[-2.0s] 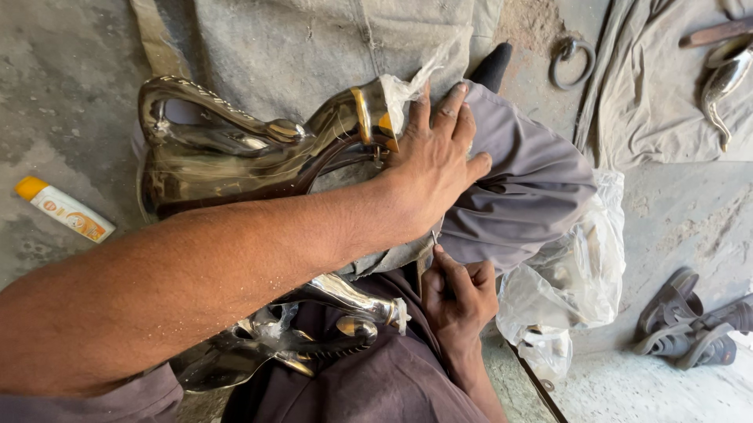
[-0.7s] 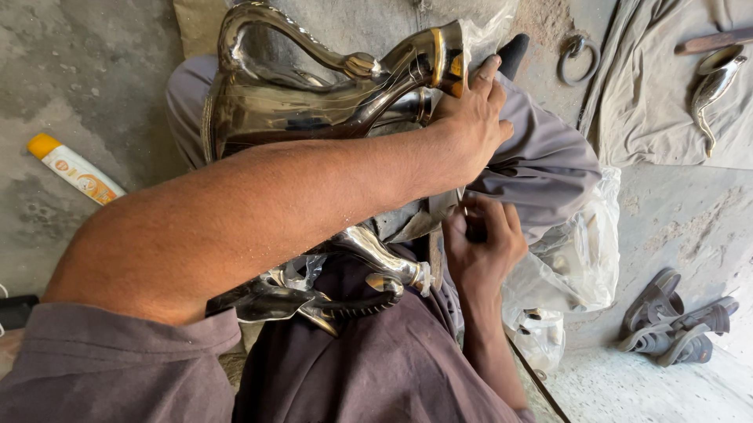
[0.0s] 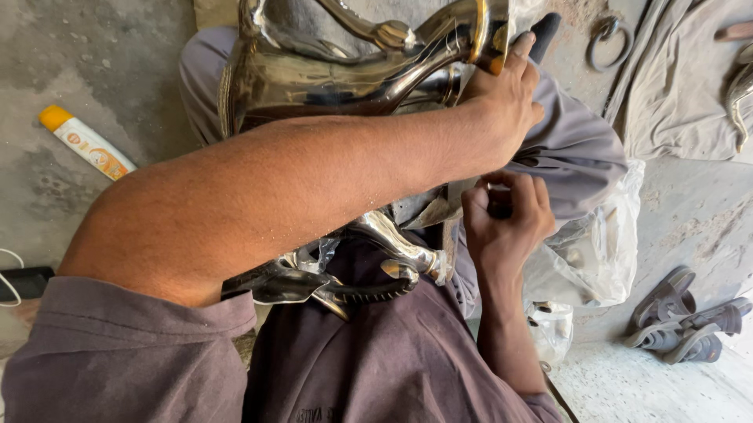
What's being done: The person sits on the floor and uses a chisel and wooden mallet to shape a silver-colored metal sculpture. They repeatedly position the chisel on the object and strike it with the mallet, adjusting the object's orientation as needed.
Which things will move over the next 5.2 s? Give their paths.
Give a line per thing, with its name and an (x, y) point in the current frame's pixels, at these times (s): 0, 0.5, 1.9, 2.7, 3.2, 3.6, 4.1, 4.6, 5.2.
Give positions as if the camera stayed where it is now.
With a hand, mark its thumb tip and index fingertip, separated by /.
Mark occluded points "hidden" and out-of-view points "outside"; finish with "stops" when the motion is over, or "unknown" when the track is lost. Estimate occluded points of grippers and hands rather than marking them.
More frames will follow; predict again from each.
wooden-handled chisel: (485, 181) (477, 185) (466, 193) (457, 197) (464, 196) (459, 197) (450, 213) (456, 209) (464, 203)
left hand: (441, 140)/(487, 113) (454, 149)/(502, 103) (450, 151)/(497, 103) (448, 152)/(495, 104) (428, 159)/(489, 110) (429, 157)/(493, 105) (419, 140)/(483, 115) (437, 154)/(505, 119) (433, 155)/(506, 107)
right hand: (481, 196)/(489, 190) (479, 203)/(484, 197) (471, 217)/(474, 193) (462, 221)/(466, 196) (468, 213)/(473, 188) (462, 207)/(466, 187) (450, 233)/(460, 215) (458, 236)/(465, 222) (465, 210)/(466, 198)

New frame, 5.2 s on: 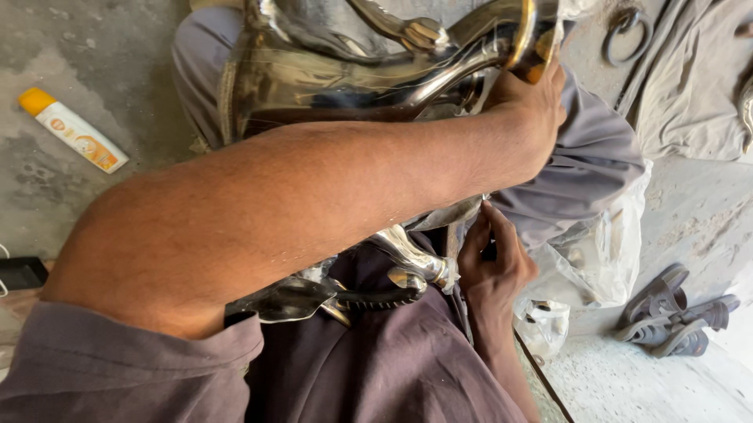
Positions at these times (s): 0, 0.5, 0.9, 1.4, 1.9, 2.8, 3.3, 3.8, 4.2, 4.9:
wooden-handled chisel: (486, 197) (482, 203) (479, 207) (476, 211) hidden hidden hidden (466, 202) (466, 204) (466, 193)
left hand: (455, 145)/(535, 96) (454, 143)/(537, 91) (452, 145)/(533, 94) (454, 147)/(532, 102) (455, 154)/(529, 110) (451, 147)/(506, 96) (447, 150)/(516, 96) (455, 145)/(521, 91) (463, 148)/(527, 93) (477, 151)/(537, 95)
right hand: (489, 205)/(490, 193) (491, 197)/(490, 194) (489, 190)/(492, 192) (477, 226)/(484, 207) (472, 230)/(477, 216) (476, 203)/(474, 196) (477, 210)/(477, 201) (474, 212)/(472, 204) (473, 213)/(472, 205) (476, 208)/(474, 198)

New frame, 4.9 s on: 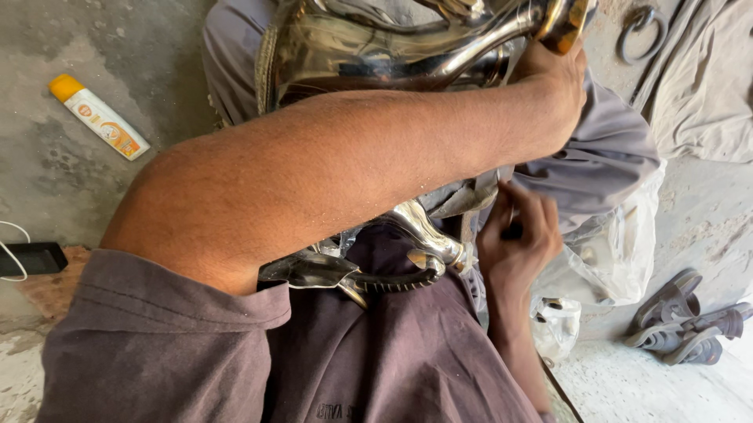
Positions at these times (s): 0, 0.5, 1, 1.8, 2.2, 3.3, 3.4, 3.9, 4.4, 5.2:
silver metal animal sculpture: (362, 79) (362, 79) (362, 79) (362, 79) (369, 124) (401, 131) (437, 142) stops
wooden-handled chisel: (498, 176) (496, 180) (493, 209) (485, 290) (169, 256) (255, 170) (252, 165) (433, 78) (485, 90) (429, 99)
wooden block mallet: hidden hidden hidden hidden hidden hidden hidden (607, 176) (694, 17) (634, 89)
left hand: (509, 133)/(575, 74) (510, 132)/(572, 72) (515, 127)/(574, 64) (449, 337)/(457, 297) (233, 252)/(235, 237) (224, 168)/(236, 145) (238, 157)/(232, 129) (458, 136)/(445, 83) (462, 126)/(478, 81) (451, 130)/(453, 68)
right hand: (509, 191)/(508, 180) (507, 193)/(504, 182) (513, 165)/(517, 159) (489, 292)/(544, 227) (418, 206)/(441, 159) (457, 195)/(467, 192) (478, 212)/(481, 208) (561, 218)/(586, 201) (597, 109)/(647, 77) (583, 149)/(621, 121)

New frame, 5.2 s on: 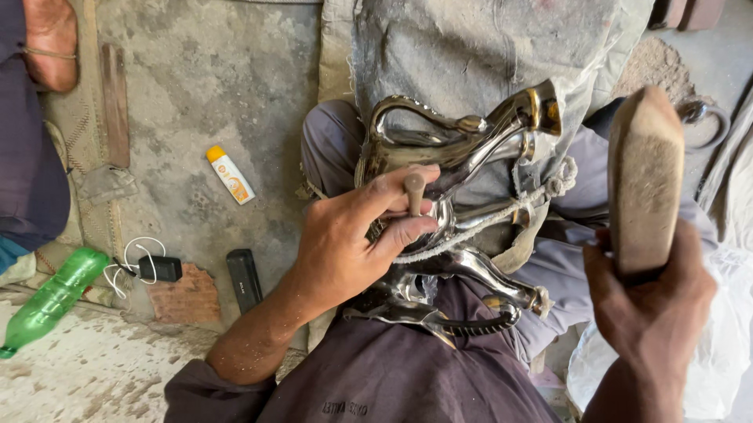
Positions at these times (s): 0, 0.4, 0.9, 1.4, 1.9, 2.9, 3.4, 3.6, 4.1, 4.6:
wooden-handled chisel: (414, 197) (411, 222) (414, 211) (417, 198) (420, 185) (461, 197) hidden hidden hidden (495, 216)
wooden block mallet: (645, 194) (536, 169) (492, 193) (505, 203) (703, 225) (591, 169) (418, 264) (414, 288) (542, 191) (689, 211)
left hand: (434, 222)/(431, 176) (436, 234)/(420, 211) (436, 233)/(428, 216) (437, 241)/(435, 219) (437, 224)/(429, 193) (450, 233)/(450, 196) (424, 236)/(410, 212) (424, 241)/(410, 215) (444, 236)/(443, 194) (448, 230)/(485, 205)
right hand: (597, 247)/(635, 223) (624, 192)/(644, 164) (600, 216)/(601, 167) (599, 233)/(614, 198) (625, 278)/(660, 257) (650, 215)/(664, 160) (533, 251)/(538, 168) (517, 265)/(542, 169) (632, 216)/(642, 157) (615, 254)/(644, 218)

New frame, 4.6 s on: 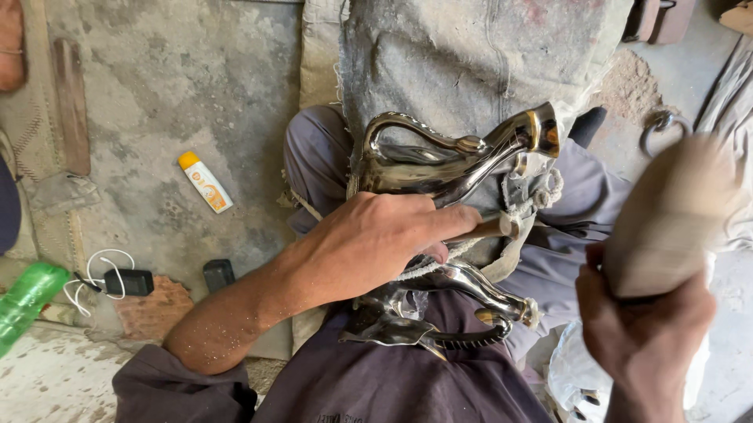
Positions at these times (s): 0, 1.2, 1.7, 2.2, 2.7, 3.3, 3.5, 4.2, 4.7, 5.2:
wooden-handled chisel: (482, 229) (468, 231) (482, 242) hidden hidden (451, 237) (472, 251) (471, 276) (422, 228) (459, 254)
wooden block mallet: (667, 223) (667, 273) (615, 258) (409, 282) (443, 274) (644, 249) (646, 295) (657, 376) (674, 318) (600, 275)
left hand: (434, 242)/(473, 217) (428, 222)/(480, 218) (431, 228)/(480, 229) (396, 260)/(391, 242) (407, 264)/(400, 241) (429, 252)/(457, 223) (426, 239)/(484, 237) (428, 253)/(477, 262) (419, 248)/(440, 217) (413, 224)/(463, 237)
right hand: (597, 264)/(624, 229) (605, 301)/(656, 284) (631, 274)/(664, 257) (513, 301)/(530, 230) (594, 283)/(595, 221) (618, 283)/(667, 253) (600, 302)/(632, 283) (566, 333)/(613, 327) (584, 332)/(657, 314) (612, 288)/(649, 268)

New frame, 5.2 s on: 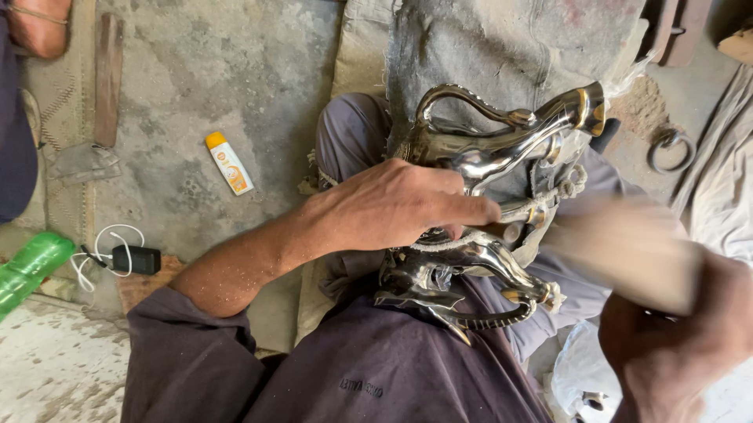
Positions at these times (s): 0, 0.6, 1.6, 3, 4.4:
wooden-handled chisel: (492, 230) hidden hidden (470, 188) (501, 235)
wooden block mallet: (629, 253) (423, 181) (570, 216) (703, 261) (627, 279)
left hand: (447, 202)/(499, 211) (425, 216)/(418, 199) (453, 207)/(489, 190) (460, 217)/(487, 175) (461, 228)/(500, 226)
right hand: (640, 266)/(678, 244) (570, 197)/(560, 132) (654, 264)/(680, 225) (626, 279)/(676, 266) (582, 312)/(616, 290)

